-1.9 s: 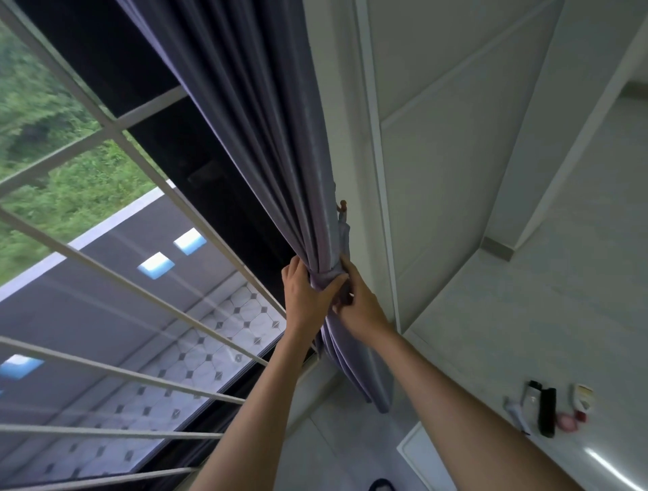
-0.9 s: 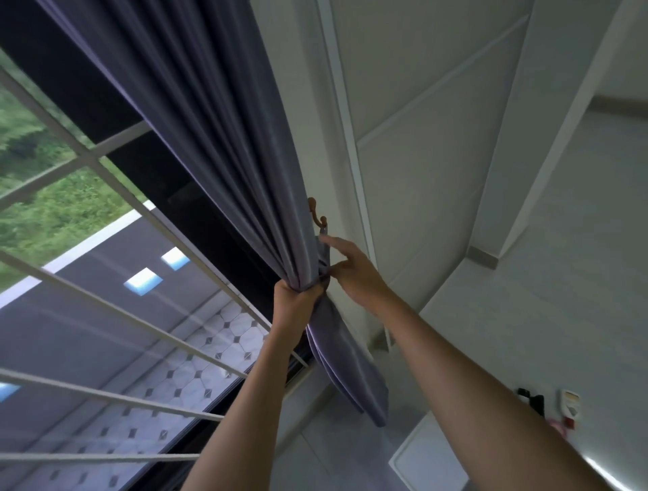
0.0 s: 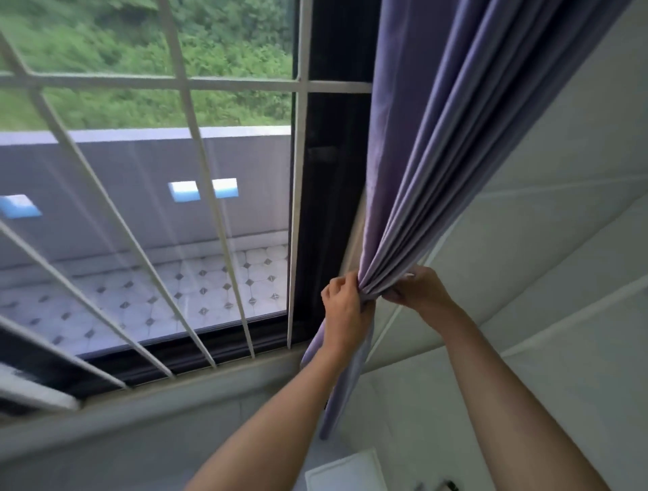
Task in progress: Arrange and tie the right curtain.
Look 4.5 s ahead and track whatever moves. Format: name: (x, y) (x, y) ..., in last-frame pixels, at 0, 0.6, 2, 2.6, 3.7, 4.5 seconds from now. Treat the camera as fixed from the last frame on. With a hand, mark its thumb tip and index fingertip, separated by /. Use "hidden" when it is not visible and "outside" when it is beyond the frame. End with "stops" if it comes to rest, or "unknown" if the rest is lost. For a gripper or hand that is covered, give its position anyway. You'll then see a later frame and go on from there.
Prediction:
purple pleated curtain: (435, 162) (434, 159) (439, 172) (419, 171) (403, 182) (389, 171)
purple fabric tieback: (395, 289) (402, 287) (466, 352) (410, 324) (369, 302) (349, 299)
left hand: (372, 298)/(363, 281) (374, 295)/(369, 278) (385, 296)/(380, 273) (382, 295)/(373, 264) (373, 309)/(359, 305) (328, 305)/(347, 293)
right hand: (383, 282)/(384, 281) (415, 290)/(404, 276) (497, 314)/(489, 334) (393, 288)/(393, 294) (339, 342)/(341, 328) (345, 319)/(370, 284)

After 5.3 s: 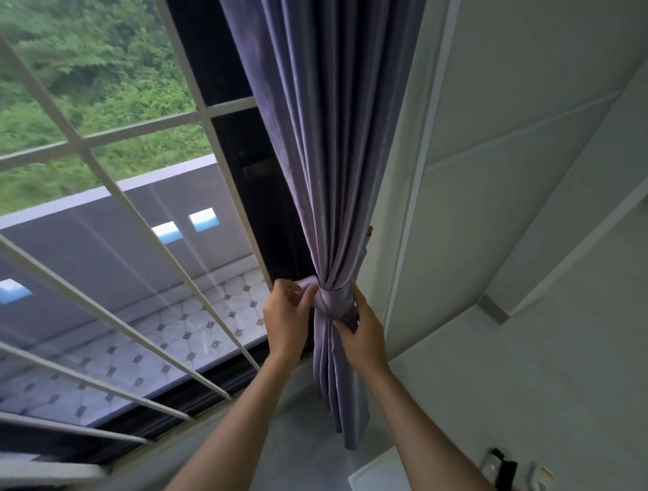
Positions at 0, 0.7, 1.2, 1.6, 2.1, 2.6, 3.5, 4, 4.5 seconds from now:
purple pleated curtain: (332, 172) (352, 170) (336, 158) (317, 149) (319, 149) (314, 147) (307, 153) (309, 153) (302, 156)
purple fabric tieback: (332, 300) (348, 291) (362, 287) (361, 286) (369, 287) (369, 276) (360, 278) (351, 278) (349, 279)
left hand: (314, 284)/(302, 289) (359, 308)/(347, 271) (357, 304)/(354, 283) (355, 304)/(351, 282) (358, 307)/(353, 283) (354, 305)/(349, 282) (346, 301)/(332, 274) (343, 303)/(337, 273) (340, 299)/(325, 276)
right hand: (335, 314)/(348, 280) (353, 318)/(352, 288) (363, 262)/(364, 279) (358, 260)/(363, 269) (368, 247)/(372, 244) (374, 241)/(373, 236) (364, 231)/(384, 230) (372, 227)/(380, 202) (394, 231)/(408, 224)

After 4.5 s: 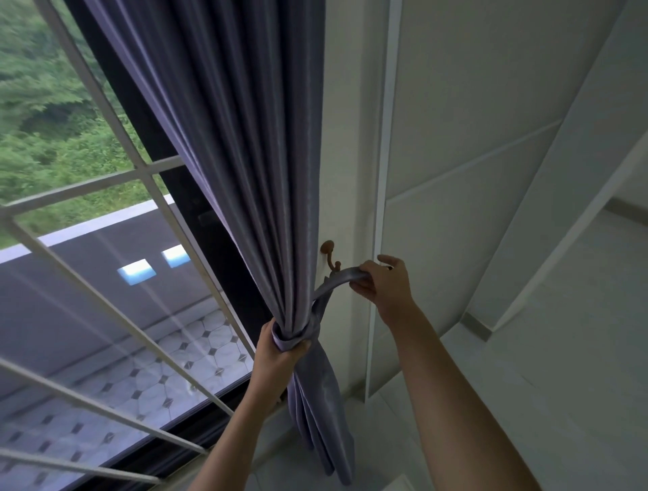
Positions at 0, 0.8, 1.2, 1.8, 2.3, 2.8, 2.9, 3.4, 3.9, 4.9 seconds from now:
purple pleated curtain: (263, 197) (278, 201) (278, 204) (282, 200) (285, 205) (255, 195) (262, 183) (274, 193) (307, 210) (309, 214)
purple fabric tieback: (306, 332) (310, 342) (307, 343) (308, 340) (295, 347) stops
left hand: (309, 342)/(294, 317) (317, 344)/(304, 316) (318, 340)/(304, 317) (318, 352)/(307, 319) (295, 366)/(300, 345) (271, 362)/(269, 368) (277, 361)/(275, 373) (277, 348)/(272, 354) (304, 356)/(306, 356) (304, 389)/(310, 383)
right hand: (360, 267)/(375, 258) (339, 263)/(334, 260) (339, 265)/(338, 259) (325, 356)/(317, 346) (330, 354)/(323, 358) (300, 369)/(305, 357) (297, 363)/(301, 357) (317, 350)/(316, 356) (335, 357)/(333, 361) (357, 388)/(354, 383)

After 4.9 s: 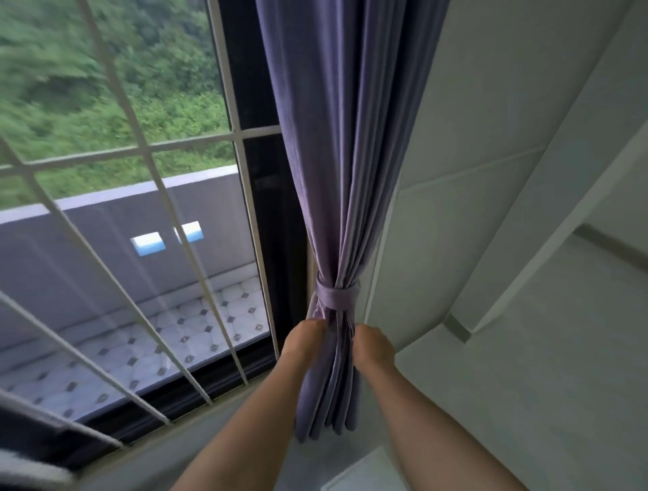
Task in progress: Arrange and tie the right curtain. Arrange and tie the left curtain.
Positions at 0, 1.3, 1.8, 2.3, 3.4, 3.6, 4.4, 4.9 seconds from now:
left hand: (318, 333)/(322, 331) outside unknown
right hand: (361, 335)/(358, 335) outside unknown

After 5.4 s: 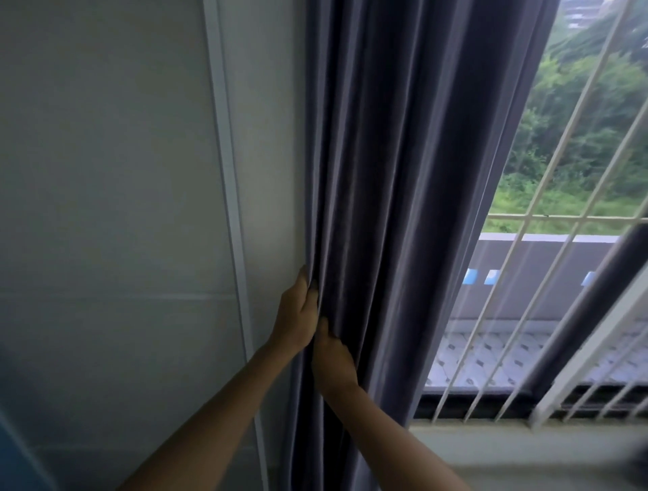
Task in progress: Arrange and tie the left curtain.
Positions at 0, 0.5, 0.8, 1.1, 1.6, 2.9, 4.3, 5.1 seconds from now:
purple pleated curtain: (385, 223) (386, 227) (376, 242) (390, 227) (399, 228) (391, 211) (403, 209) (406, 217)
left hand: (314, 280)/(319, 257) (315, 273)/(318, 267) (322, 278)/(320, 288) (316, 276)/(316, 292) (331, 277)/(335, 284) (336, 281)/(328, 280) (335, 301)/(336, 298) (351, 296)/(336, 316)
right hand: (314, 345)/(322, 312) (340, 300)/(335, 261) (376, 175)/(428, 124) (363, 283)/(384, 234) (320, 338)/(339, 317) (413, 213)/(458, 162) (366, 309)/(359, 296) (373, 312)/(381, 272)

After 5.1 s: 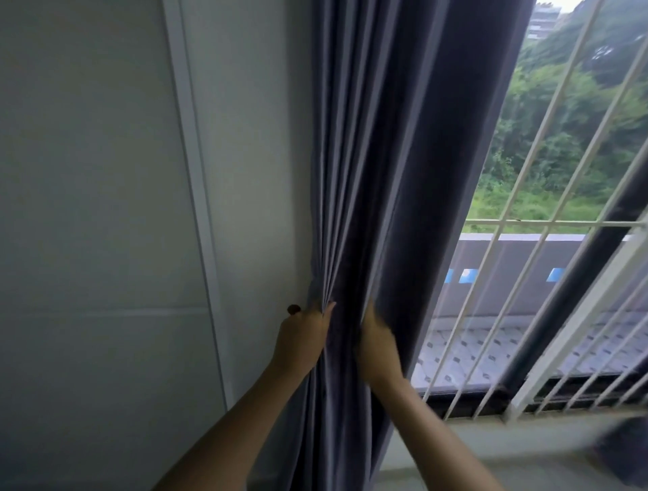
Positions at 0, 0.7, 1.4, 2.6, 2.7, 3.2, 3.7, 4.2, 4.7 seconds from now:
purple pleated curtain: (385, 223) (380, 226) (381, 228) (366, 234) (374, 236) (369, 253) (382, 241) (369, 254) (375, 247)
left hand: (331, 307)/(316, 328) (354, 318)/(326, 333) (328, 336)/(324, 332) (377, 317)/(367, 340) (386, 317)/(375, 341) (387, 320)/(383, 351) (397, 319)/(392, 320) (396, 320)/(384, 345) (366, 329)/(360, 320)
right hand: (354, 323)/(361, 281) (326, 361)/(332, 333) (420, 249)/(480, 207) (343, 380)/(374, 323) (363, 371)/(390, 325) (388, 383)/(381, 343) (403, 379)/(398, 370) (388, 383)/(381, 366) (390, 374)/(374, 360)

